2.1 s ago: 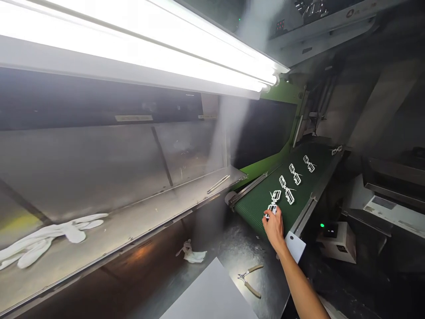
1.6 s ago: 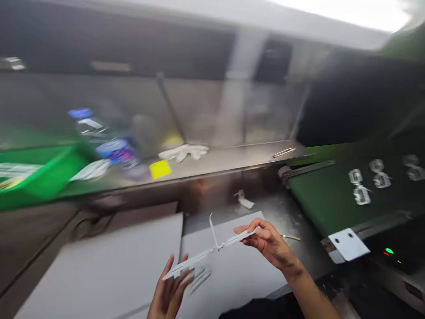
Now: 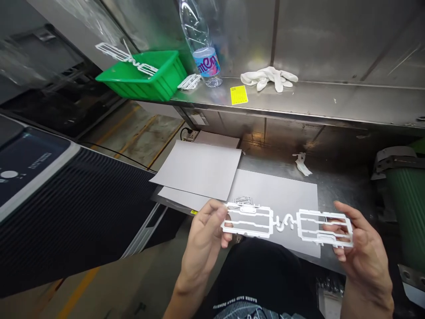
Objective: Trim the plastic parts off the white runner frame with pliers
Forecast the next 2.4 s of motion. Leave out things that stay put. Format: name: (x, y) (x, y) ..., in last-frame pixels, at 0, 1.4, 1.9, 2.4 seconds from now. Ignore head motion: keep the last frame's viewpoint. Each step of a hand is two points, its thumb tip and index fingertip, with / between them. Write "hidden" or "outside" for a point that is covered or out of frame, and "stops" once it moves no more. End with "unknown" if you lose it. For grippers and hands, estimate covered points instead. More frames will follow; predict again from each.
white plastic runner frame: (286, 222) (292, 223) (297, 227) (276, 218)
right hand: (355, 228)/(332, 207) (346, 248)/(349, 217) (337, 261)/(361, 217) (328, 249)/(336, 204)

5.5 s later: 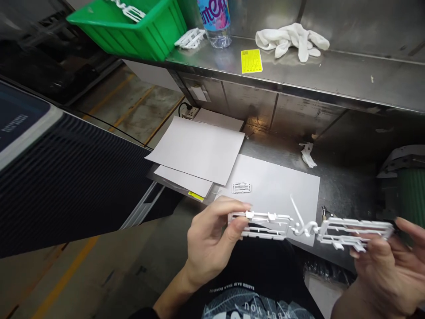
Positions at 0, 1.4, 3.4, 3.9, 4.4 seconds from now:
white plastic runner frame: (303, 229) (302, 236) (297, 238) (297, 240) (296, 229)
left hand: (243, 221)/(248, 209) (238, 218)/(244, 223) (234, 216)/(230, 229) (247, 223)/(232, 226) (244, 204)/(231, 218)
right hand: (362, 233)/(383, 220) (352, 241)/(365, 229) unknown

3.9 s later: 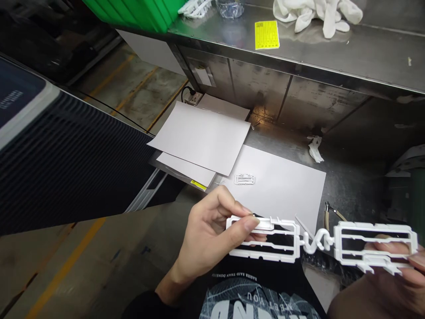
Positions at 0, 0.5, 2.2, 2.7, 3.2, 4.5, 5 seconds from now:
white plastic runner frame: (317, 241) (309, 227) (298, 228) (300, 239) (311, 210) (278, 182) (281, 191)
beige-handled cutting pliers: (331, 213) (331, 213) (331, 213) (331, 213) (331, 213) (329, 214) (292, 214)
left hand: (259, 218)/(242, 220) (256, 198)/(240, 211) (275, 215)/(260, 224) (264, 202)/(266, 211) (250, 186)/(272, 194) (261, 188)/(270, 195) (262, 191)/(268, 199)

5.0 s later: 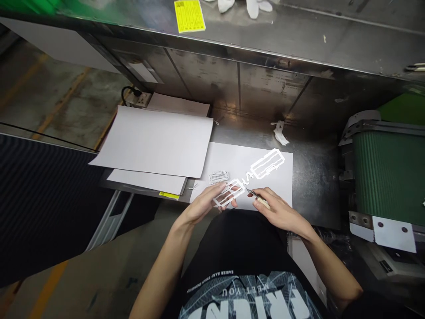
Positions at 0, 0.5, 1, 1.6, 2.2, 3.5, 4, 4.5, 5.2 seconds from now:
white plastic runner frame: (248, 179) (252, 183) (249, 187) (251, 195) (250, 196) (250, 200) (251, 201) (251, 201) (253, 185)
beige-handled cutting pliers: (258, 198) (259, 198) (260, 200) (261, 205) (261, 206) (263, 209) (265, 210) (266, 211) (258, 192)
left hand: (227, 183)/(238, 190) (230, 186)/(240, 196) (227, 192)/(239, 199) (225, 197)/(237, 209) (224, 198)/(237, 208) (224, 200)/(237, 211) (226, 203)/(239, 212) (226, 205)/(241, 208) (243, 201)/(241, 185)
right hand: (254, 202)/(249, 195) (253, 200)/(250, 200) (254, 204)/(252, 196) (255, 211)/(252, 198) (255, 211)/(252, 199) (255, 214)/(253, 200) (255, 214)/(253, 200) (256, 214)/(253, 201) (254, 193)/(256, 200)

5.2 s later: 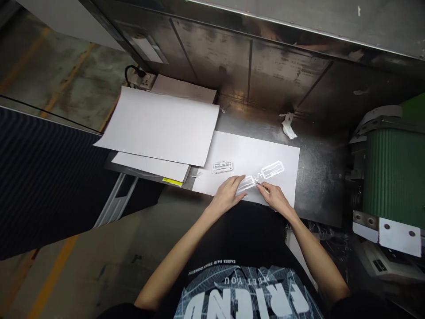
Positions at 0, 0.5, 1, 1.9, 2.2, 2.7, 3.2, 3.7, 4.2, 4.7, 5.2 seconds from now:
white plastic runner frame: (258, 177) (263, 180) (263, 180) (261, 175) (249, 181) (243, 185) (252, 190) (256, 193) (257, 196) (254, 172) (262, 172)
beige-handled cutting pliers: (261, 185) (264, 182) (265, 182) (288, 171) (280, 180) (272, 194) (273, 203) (273, 206) (273, 207) (262, 181) (259, 185)
white slotted plastic part: hidden (244, 183) (236, 179) (224, 168) stops
left hand: (246, 193)/(245, 177) (244, 190)/(245, 171) (238, 187)/(242, 168) (259, 188)/(258, 182) (241, 187)/(244, 181) (227, 192)/(232, 182) (225, 196)/(237, 187) (224, 198)/(239, 189) (224, 200)/(240, 191) (241, 190)/(241, 165) (243, 186)/(244, 171)
right hand: (258, 185)/(259, 193) (261, 182)/(262, 189) (263, 187)/(263, 181) (271, 171)/(277, 174) (286, 175)/(268, 179) (267, 196)/(263, 200) (262, 205)/(259, 198) (259, 209)/(261, 199) (257, 209)/(261, 198) (254, 184)/(256, 188) (253, 183)/(256, 190)

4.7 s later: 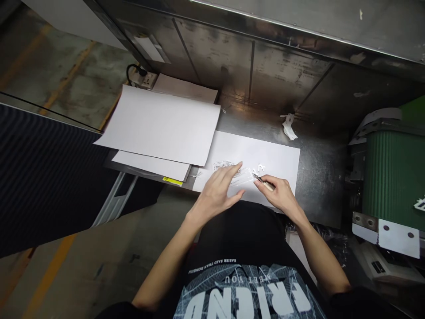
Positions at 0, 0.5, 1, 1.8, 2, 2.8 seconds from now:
white plastic runner frame: (255, 172) (263, 173) (263, 173) (263, 173) (263, 173) (269, 175)
beige-handled cutting pliers: (263, 181) (260, 185) (275, 180) (275, 182) (273, 183) (281, 178)
white slotted plastic part: hidden (244, 182) (217, 169) (221, 166) stops
left hand: (242, 189)/(242, 165) (243, 186)/(245, 171) (217, 177)/(218, 165) (222, 175)/(219, 161) (220, 175)/(219, 161) (218, 175)/(217, 159)
right hand: (255, 184)/(257, 188) (254, 183)/(257, 190) (271, 181)/(273, 181) (271, 184)/(274, 182) (271, 185)/(274, 180) (270, 177)/(267, 171)

